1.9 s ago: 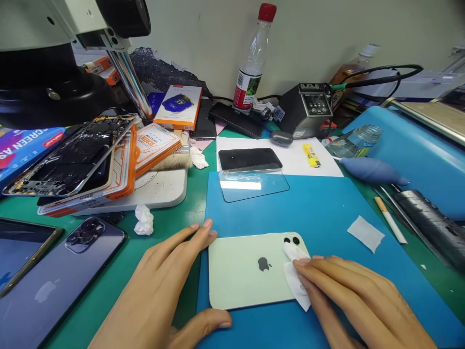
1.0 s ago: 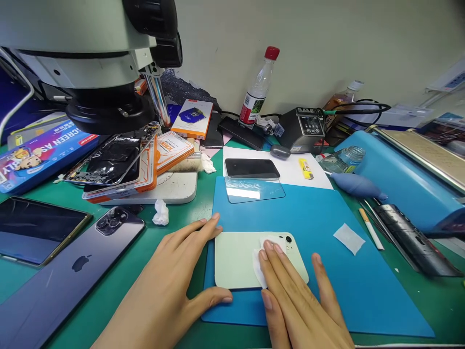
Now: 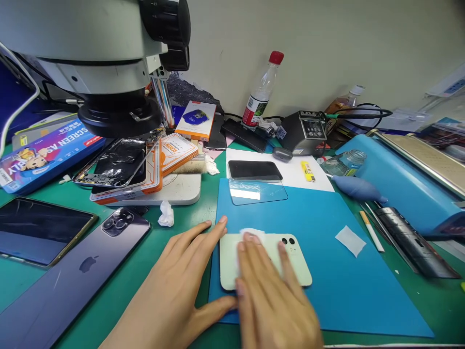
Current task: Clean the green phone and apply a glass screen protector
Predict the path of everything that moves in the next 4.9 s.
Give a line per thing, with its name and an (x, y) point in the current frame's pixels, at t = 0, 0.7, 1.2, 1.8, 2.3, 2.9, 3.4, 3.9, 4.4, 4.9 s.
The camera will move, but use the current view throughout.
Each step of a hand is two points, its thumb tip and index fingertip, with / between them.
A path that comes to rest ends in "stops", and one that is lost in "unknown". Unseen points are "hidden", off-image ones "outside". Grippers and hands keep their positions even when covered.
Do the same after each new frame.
white cleaning wipe: (251, 240) (250, 240) (227, 248) (278, 274) (282, 275) (312, 272) (283, 278) (299, 281) (300, 249) (307, 261)
left hand: (216, 279)/(229, 223) (224, 284)/(228, 223) (213, 280)/(230, 222) (225, 279)/(230, 224) (225, 276)/(226, 221) (233, 277)/(231, 219) (231, 277)/(229, 220) (230, 279)/(223, 221) (232, 281)/(223, 221) (230, 277)/(224, 220)
right hand: (249, 285)/(246, 250) (208, 303)/(212, 255) (240, 288)/(229, 256) (277, 298)/(265, 265) (280, 307)/(275, 276) (305, 304)/(300, 273) (287, 304)/(282, 273) (291, 313)/(289, 279) (309, 288)/(304, 252) (304, 283)/(299, 250)

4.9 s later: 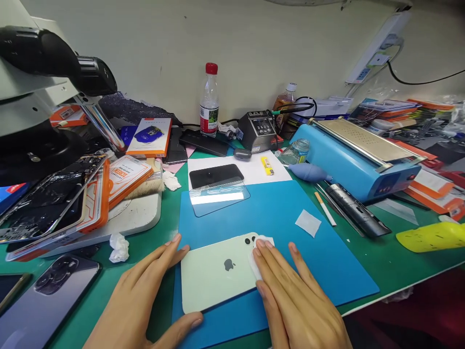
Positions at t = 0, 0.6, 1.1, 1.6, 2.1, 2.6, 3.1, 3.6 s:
white cleaning wipe: (260, 254) (231, 241) (265, 286) (260, 269) (205, 280) (220, 257) (188, 262) (307, 260)
left hand: (191, 293)/(176, 236) (187, 296)/(177, 240) (189, 297)/(177, 238) (193, 288)/(184, 230) (154, 298)/(176, 237) (155, 296)/(173, 236) (152, 292)/(161, 231) (184, 296)/(181, 237)
right hand: (261, 276)/(251, 245) (217, 281)/(213, 246) (254, 323)/(249, 285) (240, 314)/(235, 278) (209, 321)/(199, 286) (213, 301)/(205, 268) (188, 300)/(174, 272) (323, 260)/(319, 242)

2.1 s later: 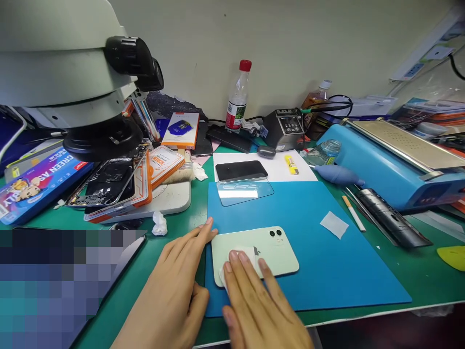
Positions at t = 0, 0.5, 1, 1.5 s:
white cleaning wipe: (236, 264) (250, 246) (223, 246) (338, 260)
left hand: (192, 271)/(216, 222) (192, 270)/(213, 221) (189, 266)/(202, 215) (216, 274)/(220, 223)
right hand: (240, 299)/(233, 267) (243, 283)/(237, 253) (224, 277)/(211, 252) (357, 262)/(353, 245)

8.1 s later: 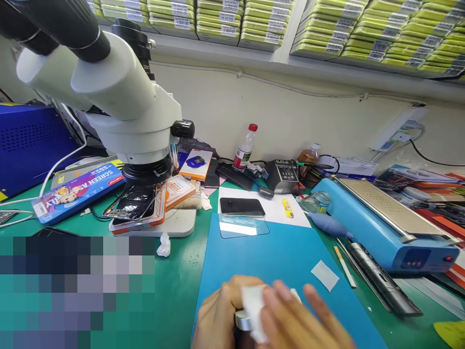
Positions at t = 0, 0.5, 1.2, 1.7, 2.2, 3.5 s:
light green iPhone: (246, 325) (254, 293) (226, 276) (241, 290) (231, 285) (195, 238)
white cleaning wipe: hidden (297, 271) (308, 294) (311, 295) (307, 293) outside
left hand: (260, 307)/(264, 303) (255, 277)/(246, 277) (204, 241)/(203, 225) (236, 304)/(213, 240) (217, 302)/(213, 255) (177, 247)/(168, 221)

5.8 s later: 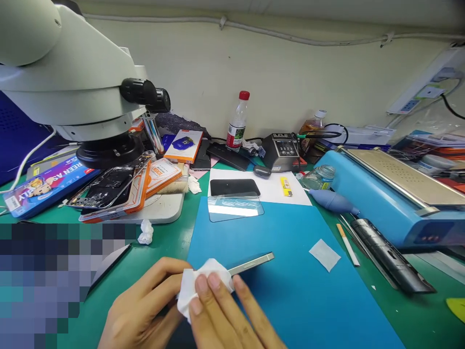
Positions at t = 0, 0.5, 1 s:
left hand: (198, 288)/(207, 278) (202, 289)/(210, 274) (203, 276)/(207, 272)

